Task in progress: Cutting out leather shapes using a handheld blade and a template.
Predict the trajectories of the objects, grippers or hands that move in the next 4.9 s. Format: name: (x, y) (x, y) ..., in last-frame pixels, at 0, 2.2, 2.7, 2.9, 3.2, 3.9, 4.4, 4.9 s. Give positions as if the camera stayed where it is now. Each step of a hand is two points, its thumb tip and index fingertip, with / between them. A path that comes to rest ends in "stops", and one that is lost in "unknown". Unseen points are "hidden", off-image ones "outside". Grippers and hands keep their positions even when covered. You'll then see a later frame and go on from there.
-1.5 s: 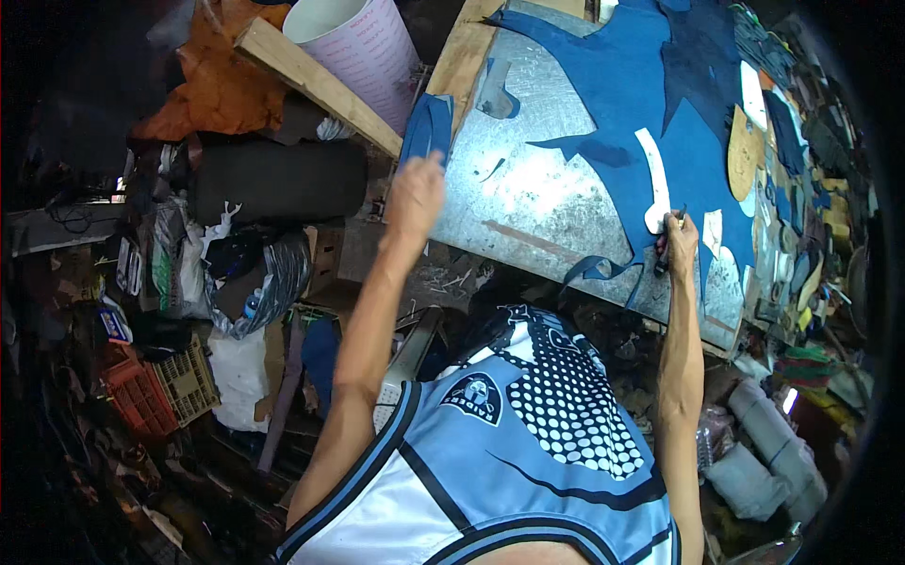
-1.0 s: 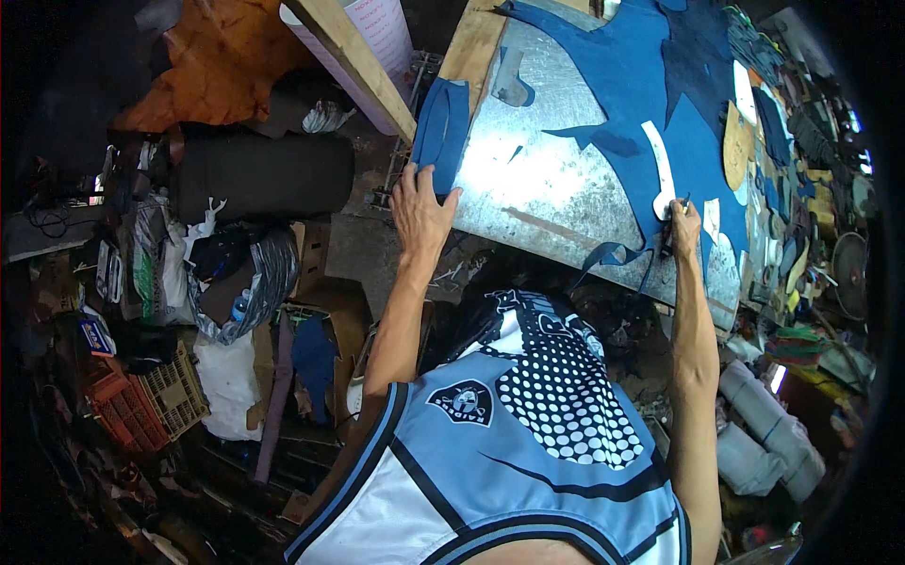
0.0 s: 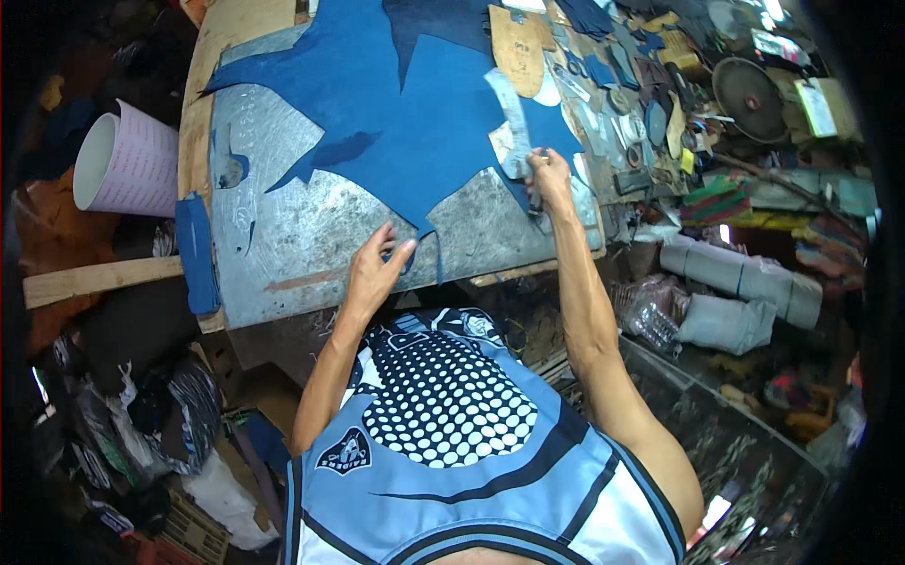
handheld cutting blade: (533, 189) (547, 204) (546, 198) (546, 199) (545, 198) (559, 209) (521, 199) (557, 230)
long curved metal template: (513, 116) (505, 131) (502, 129) (505, 128) (506, 127) (533, 136) (498, 139) (495, 136)
left hand: (410, 244)/(389, 224) (474, 314)/(475, 275) outside outside outside (511, 426)/(527, 401) (380, 248)/(362, 211) (362, 258)/(341, 224)
right hand: (530, 154)/(532, 154) (527, 160)/(529, 167) (528, 153)/(532, 167) (525, 152)/(531, 164) (525, 150)/(531, 161) (538, 163)/(540, 170) (512, 169)/(509, 172) (544, 225)/(551, 205)

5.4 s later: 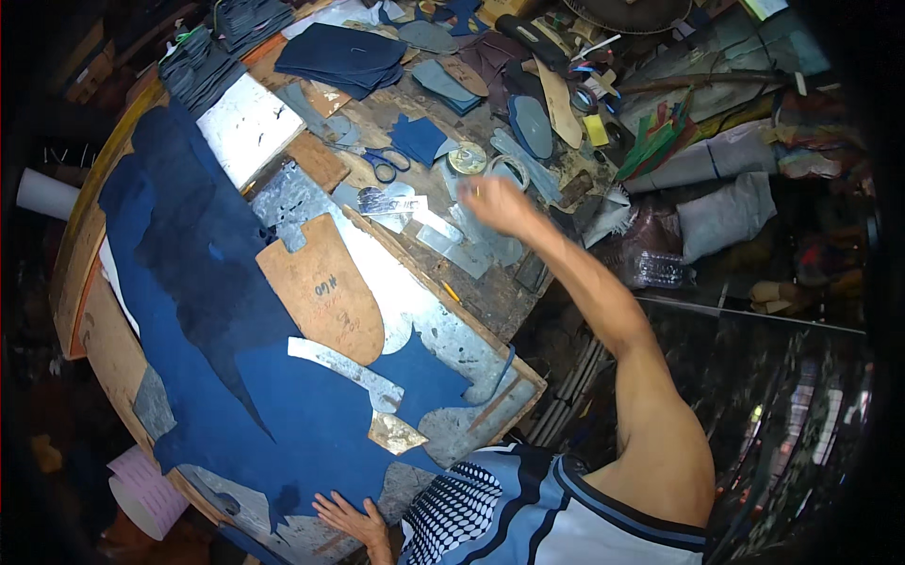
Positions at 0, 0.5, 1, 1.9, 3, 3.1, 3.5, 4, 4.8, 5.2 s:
handheld cutting blade: (460, 216) (444, 104) hidden hidden hidden hidden (513, 115) (474, 315) (400, 465) (407, 482)
rounded tongue-shaped metal template: (441, 81) (441, 81) (441, 81) (426, 76) (436, 83) (436, 82) (487, 66) (398, 266) (334, 468) (342, 486)
left hand: (363, 499)/(328, 492) (364, 506)/(329, 498) (365, 506)/(329, 498) (368, 507)/(333, 500) (369, 506)/(334, 498) (369, 505)/(333, 498) (364, 500)/(329, 494) (394, 490)/(359, 482) (374, 512)/(351, 510) (374, 507)/(343, 504)
right hand: (458, 199)/(459, 192) (446, 109)/(448, 102) (507, 139)/(549, 122) (439, 92)/(443, 89) (436, 113)/(460, 86) (440, 105)/(460, 82) (503, 78)/(506, 74) (435, 281)/(438, 257) (362, 459)/(346, 436) (369, 474)/(353, 452)

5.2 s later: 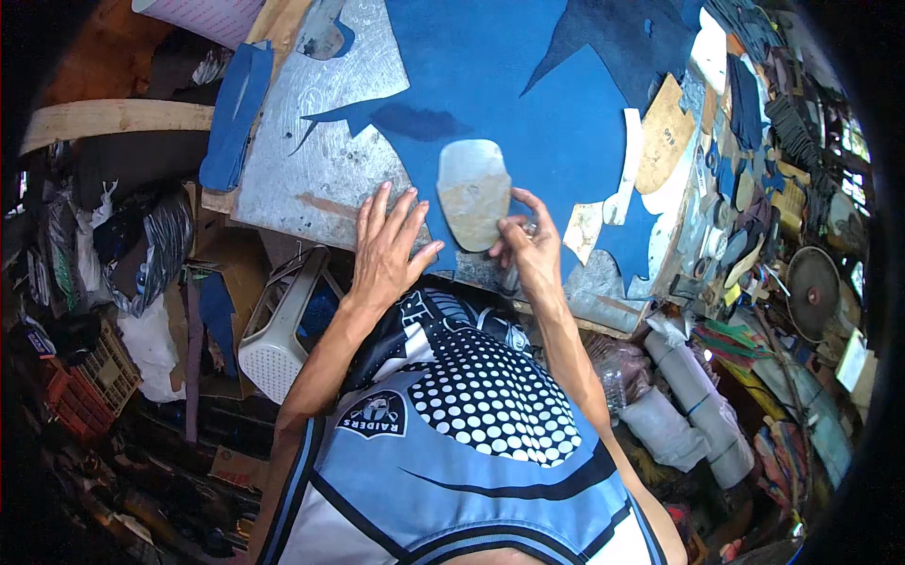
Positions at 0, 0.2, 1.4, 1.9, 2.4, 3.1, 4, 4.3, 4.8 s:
handheld cutting blade: (512, 268) (489, 251) (545, 289) (547, 289) (549, 290) (546, 291) (544, 281) (547, 277) (530, 268)
rounded tongue-shaped metal template: (474, 194) (445, 172) (508, 219) (518, 222) (542, 219) (539, 216) (550, 203) (550, 201) (523, 182)
left hand: (434, 245)/(421, 204) (434, 237)/(416, 190) (460, 192)/(462, 145) (471, 120)/(467, 76) (486, 298)/(492, 244) (397, 143)/(370, 99) (501, 300)/(507, 242) (458, 262)/(458, 219) (440, 278)/(447, 243)
right hand: (504, 221)/(511, 193) (478, 202)/(484, 171) (542, 244)/(539, 232) (550, 244)/(549, 234) (566, 244)/(568, 237) (563, 244)/(563, 236) (565, 235)/(570, 227) (568, 229)/(569, 224) (540, 219)/(545, 215)

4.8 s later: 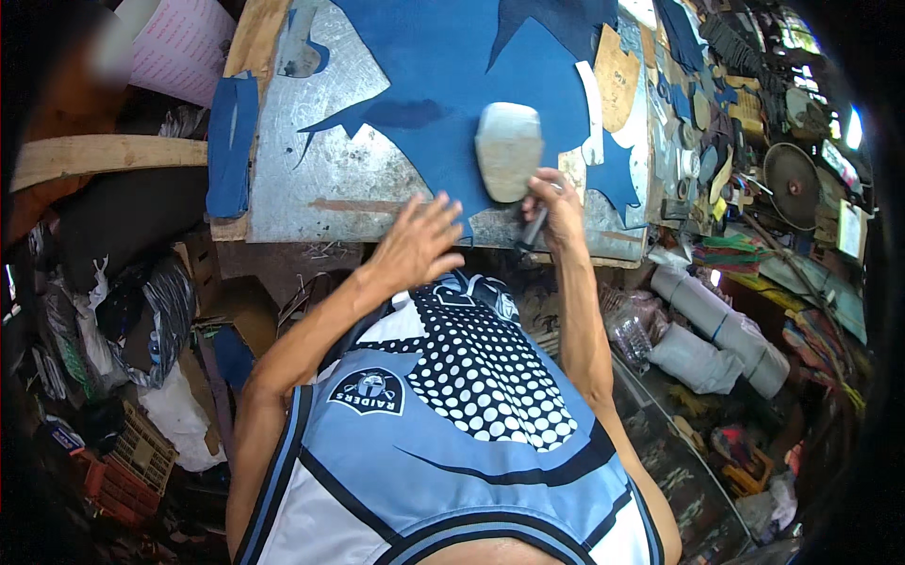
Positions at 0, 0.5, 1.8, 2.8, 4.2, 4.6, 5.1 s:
handheld cutting blade: (534, 226) (500, 220) (505, 219) (516, 195) (519, 196) (550, 246) (443, 185)
rounded tongue-shaped metal template: (508, 151) (443, 156) stops
left hand: (456, 255)/(455, 221) (441, 218)/(421, 183) (432, 207)/(414, 171) (428, 197)/(406, 145) (422, 199)/(407, 161) (422, 197)/(413, 170) (510, 128)/(459, 132)
right hand: (531, 179)/(534, 175) (473, 177)/(475, 177) (473, 170)/(475, 163) (479, 152)/(470, 133) (482, 158)/(467, 139) (548, 223)/(532, 212) (449, 196)/(441, 171)

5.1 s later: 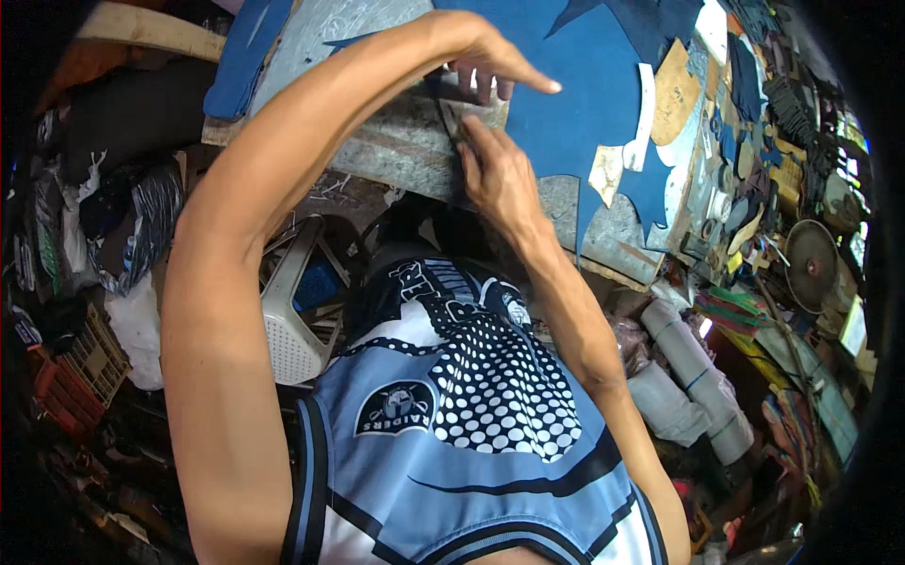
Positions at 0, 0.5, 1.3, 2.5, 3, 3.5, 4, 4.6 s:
handheld cutting blade: (461, 138) (458, 113) (455, 110) (467, 152) (481, 168) (480, 172) (469, 173) (473, 161)
right hand: (464, 152)/(463, 123) (459, 124)/(457, 95) (456, 128)/(452, 100) (478, 167)/(475, 142) (492, 180)/(486, 158) (499, 181)/(480, 160) (486, 177)/(461, 163) (501, 156)/(473, 155)

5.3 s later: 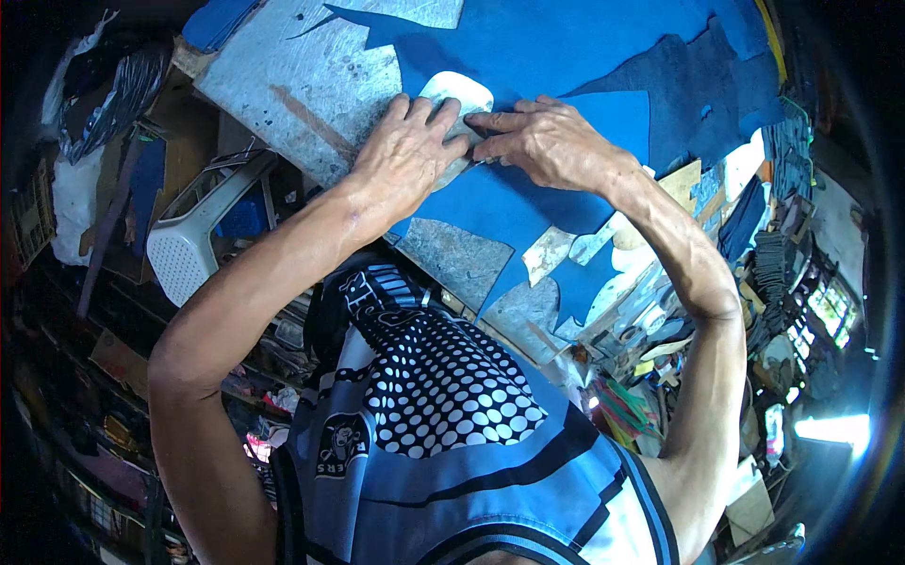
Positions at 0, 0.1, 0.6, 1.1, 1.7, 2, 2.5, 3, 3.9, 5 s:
handheld cutting blade: (484, 157) (486, 152) (505, 135) (513, 123) (506, 344) (565, 359) (618, 313) (626, 318) (633, 331) (620, 307)
left hand: (426, 161)/(455, 135) (425, 162)/(455, 137) (427, 165)/(461, 140) (427, 169)/(457, 141) (480, 234)/(488, 227) (550, 287)/(577, 277) (566, 296)/(598, 266) (587, 289)/(612, 255) (608, 274)/(621, 251) (614, 273)/(624, 254)
right hand: (507, 159)/(481, 155) (509, 152)/(482, 149) (522, 129)/(497, 129) (535, 121)/(506, 116) (524, 335)/(522, 321) (564, 358)/(582, 354) (610, 316)/(621, 304) (621, 321)/(633, 315) (633, 336)/(636, 330) (608, 316)/(625, 304)

